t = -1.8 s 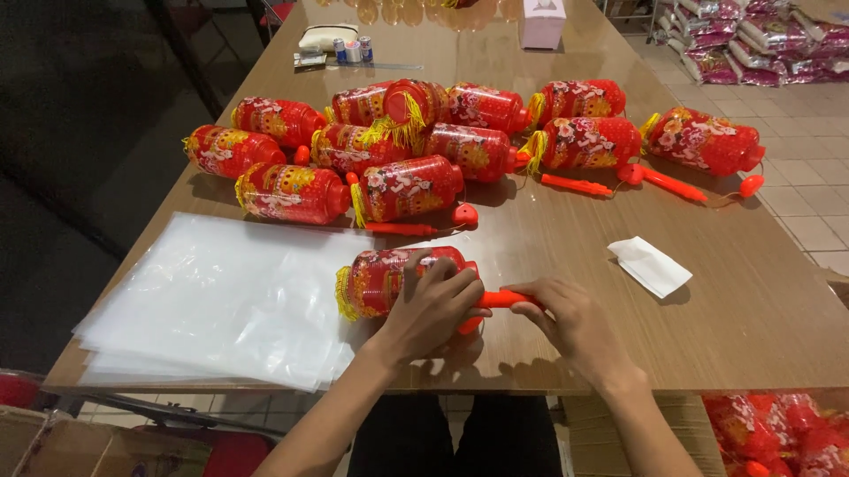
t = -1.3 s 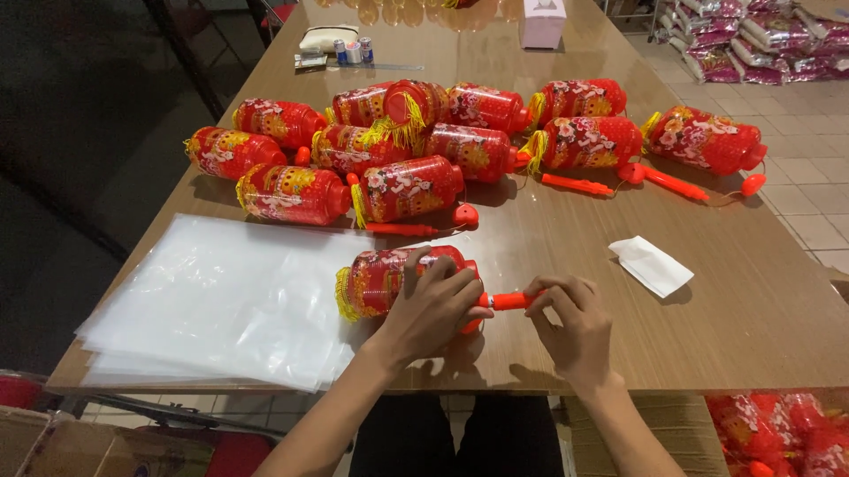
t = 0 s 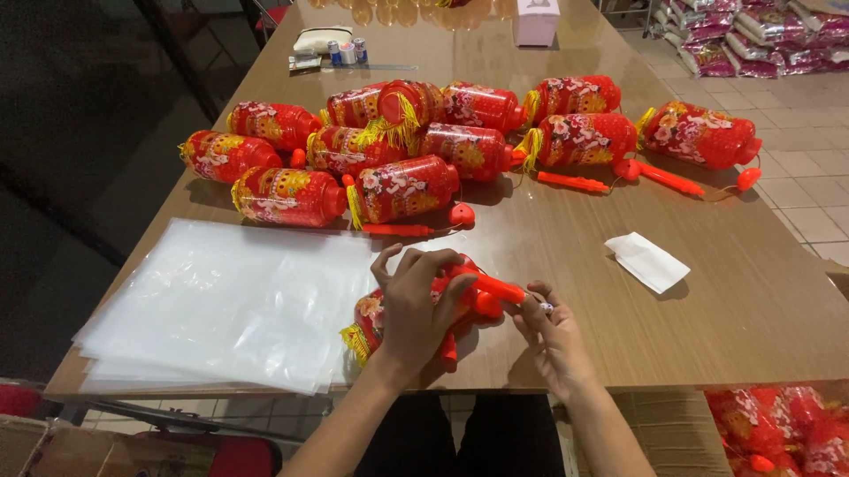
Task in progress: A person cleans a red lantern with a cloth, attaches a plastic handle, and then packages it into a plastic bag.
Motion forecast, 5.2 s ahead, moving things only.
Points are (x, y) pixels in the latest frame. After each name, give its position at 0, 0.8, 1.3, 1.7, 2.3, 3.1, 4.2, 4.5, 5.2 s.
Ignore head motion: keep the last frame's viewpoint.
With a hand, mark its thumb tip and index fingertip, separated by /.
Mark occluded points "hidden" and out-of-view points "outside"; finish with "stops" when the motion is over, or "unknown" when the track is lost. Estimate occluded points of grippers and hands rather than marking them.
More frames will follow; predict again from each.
red lantern with yellow tassel: (402, 303) (414, 297) (417, 295) (420, 295) (418, 296) (411, 296) stops
red handle battery tube: (488, 285) (482, 307) (478, 318) (485, 325) (476, 317) (558, 315) (568, 312) (546, 308) (543, 312)
red handle stem with cord: (450, 348) (450, 348) (450, 348) (450, 348) (450, 348) hidden (509, 302) (498, 301) (496, 302)
blue and white battery: (545, 307) (558, 308) stops
blue and white battery: hidden hidden (597, 286) (576, 308) (581, 317) hidden hidden hidden (557, 331)
left hand: (471, 274)/(458, 264) (470, 314)/(450, 276) (460, 305)/(451, 298) (469, 313)/(459, 306) (455, 315)/(444, 307) (457, 355)/(471, 349) (503, 310)/(508, 283) (491, 309)/(496, 286) (493, 314)/(494, 284)
right hand: (528, 298)/(528, 288) (555, 295)/(557, 291) (594, 287)/(596, 284) (564, 300)/(573, 291) (565, 313)/(567, 295) (552, 313)/(526, 301) (547, 319)/(540, 301) (532, 322)/(530, 291) (523, 318)/(531, 296)

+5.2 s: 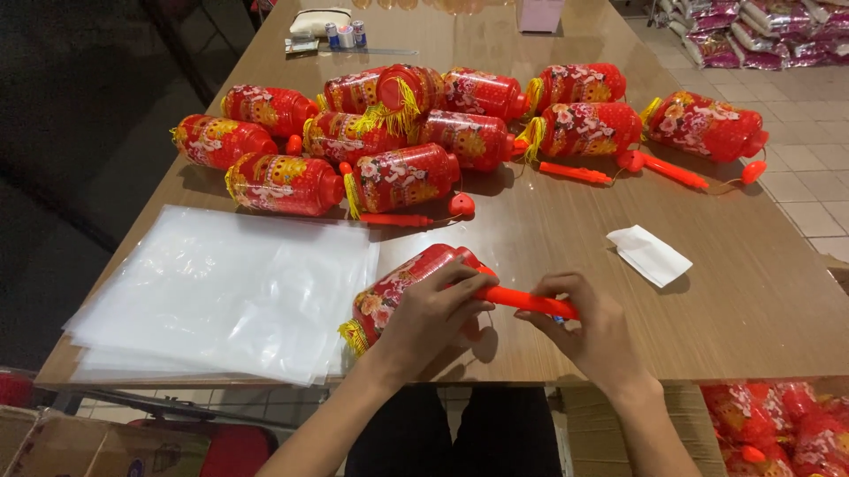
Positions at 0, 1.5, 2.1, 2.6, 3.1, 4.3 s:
red lantern with yellow tassel: (409, 291) (404, 292) (380, 287) (380, 287) (380, 287) (401, 273)
red handle battery tube: (547, 306) (537, 301) (508, 311) (467, 362) stops
red handle stem with cord: (499, 295) (493, 294) (473, 315) (451, 332) (451, 332) hidden
clear plastic bag: hidden hidden (226, 290) (246, 309) (197, 291) (283, 297)
left hand: (494, 307)/(495, 276) (493, 309)/(496, 273) (303, 299)/(308, 270) (223, 256)/(223, 249) (156, 277)/(155, 258) (305, 298)/(269, 239)
right hand: (525, 311)/(533, 289) (534, 298)/(532, 317) (510, 315)/(508, 295) (341, 300)/(344, 284) (333, 260)/(334, 239) (389, 266)/(442, 223)

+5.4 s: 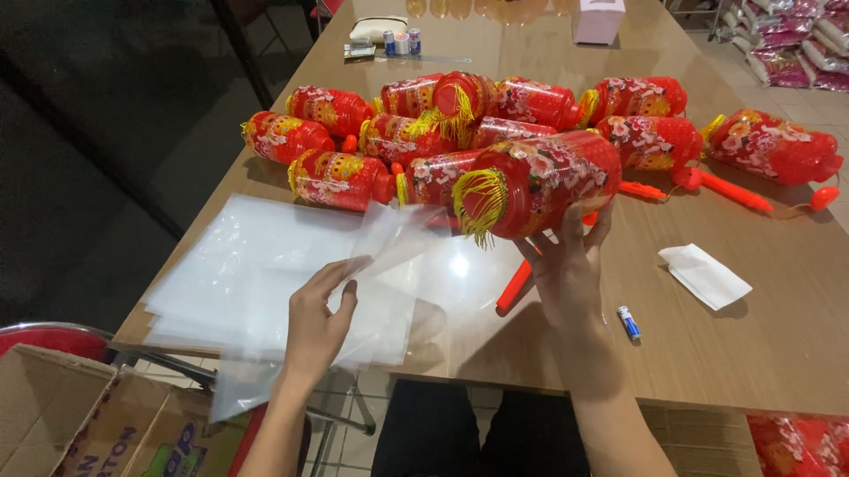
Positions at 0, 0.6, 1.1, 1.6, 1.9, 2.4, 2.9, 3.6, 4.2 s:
red lantern with yellow tassel: (544, 183) (532, 198) (514, 215) (429, 250) (418, 258) (414, 255) (421, 255) (417, 237) (440, 299)
red handle battery tube: (511, 293) (511, 294) (508, 299) (500, 282) (500, 276) (497, 273) (494, 271) (451, 347) (502, 366)
red handle stem with cord: (525, 269) (525, 277) (515, 268) (504, 259) (497, 252) (483, 259) (524, 234) (466, 285) (504, 317)
clear plastic bag: (338, 311) (354, 316) (349, 298) (374, 337) (369, 334) (366, 323) (373, 311) (412, 304) (451, 258)
left hand: (351, 283)/(368, 260) (379, 279)/(378, 268) (351, 271)/(339, 253) (451, 333)/(378, 206) (433, 309)/(391, 220) (424, 302)/(376, 217) (434, 299)/(380, 218) (462, 296)/(354, 207) (401, 260)/(371, 192)
right hand: (581, 200)/(613, 190) (568, 213)/(601, 200) (514, 240)/(593, 209) (438, 298)/(492, 216) (517, 242)/(490, 224) (480, 283)/(475, 258) (488, 254)/(521, 198) (462, 301)/(516, 203) (510, 199)/(500, 181)

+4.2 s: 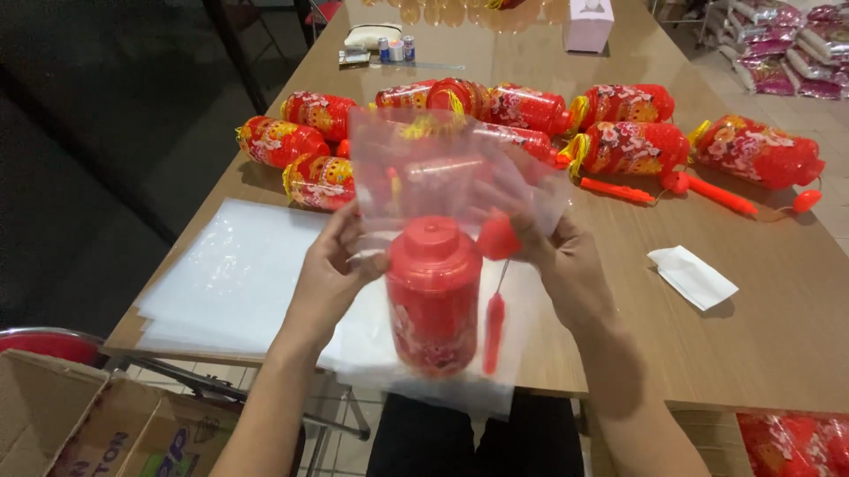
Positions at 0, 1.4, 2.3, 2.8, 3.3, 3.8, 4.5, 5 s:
red lantern with yellow tassel: (434, 298) (457, 318) (456, 305) (451, 308) (458, 309) (453, 310) (468, 317) (467, 324)
red handle battery tube: (491, 352) (518, 377) (525, 355) (505, 361) (504, 354) (502, 357) (528, 377) (531, 384)
red handle stem with cord: (496, 314) (508, 334) (504, 319) (498, 334) hidden hidden (518, 334) (520, 341)
clear plastic bag: (444, 258) (451, 255) (433, 248) (428, 251) (428, 256) (461, 244) (484, 261) (481, 269)
left hand: (395, 261)/(366, 195) (404, 251)/(402, 236) (423, 273)/(406, 242) (419, 279)/(399, 248) (412, 280)/(402, 246) (422, 269)/(419, 230) (428, 256)/(420, 242) (452, 263)/(436, 253)
right hand: (501, 200)/(492, 184) (530, 239)/(529, 223) (511, 327)/(511, 306) (500, 343)/(500, 301) (536, 245)/(530, 216) (519, 246)/(515, 232) (554, 246)/(552, 230) (544, 248)/(549, 245)

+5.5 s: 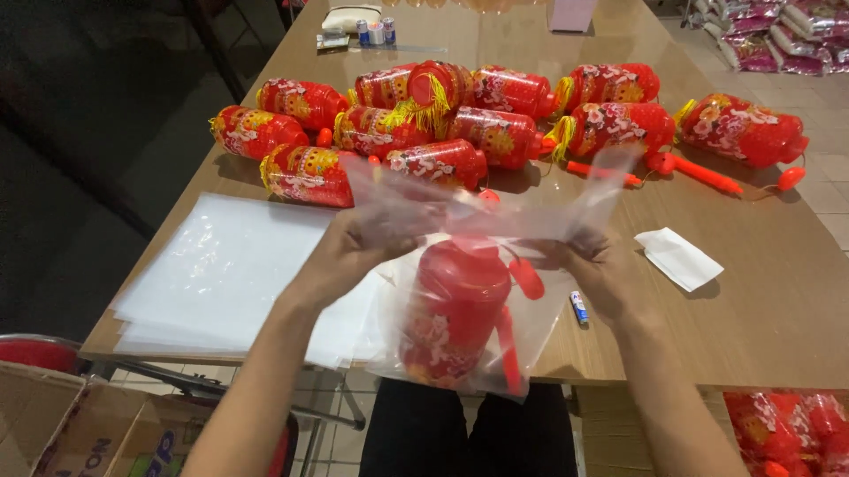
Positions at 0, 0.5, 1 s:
red lantern with yellow tassel: (452, 313) (449, 324) (453, 331)
red handle battery tube: (512, 371) (509, 390) (517, 398)
red handle stem with cord: (504, 329) (500, 350) (505, 350)
clear plastic bag: (467, 278) (465, 310) (469, 322)
left hand: (425, 246)/(433, 227) (363, 259)/(385, 278) (420, 277)/(379, 270)
right hand: (543, 247)/(544, 233) (579, 257)/(577, 292) (552, 287)/(575, 254)

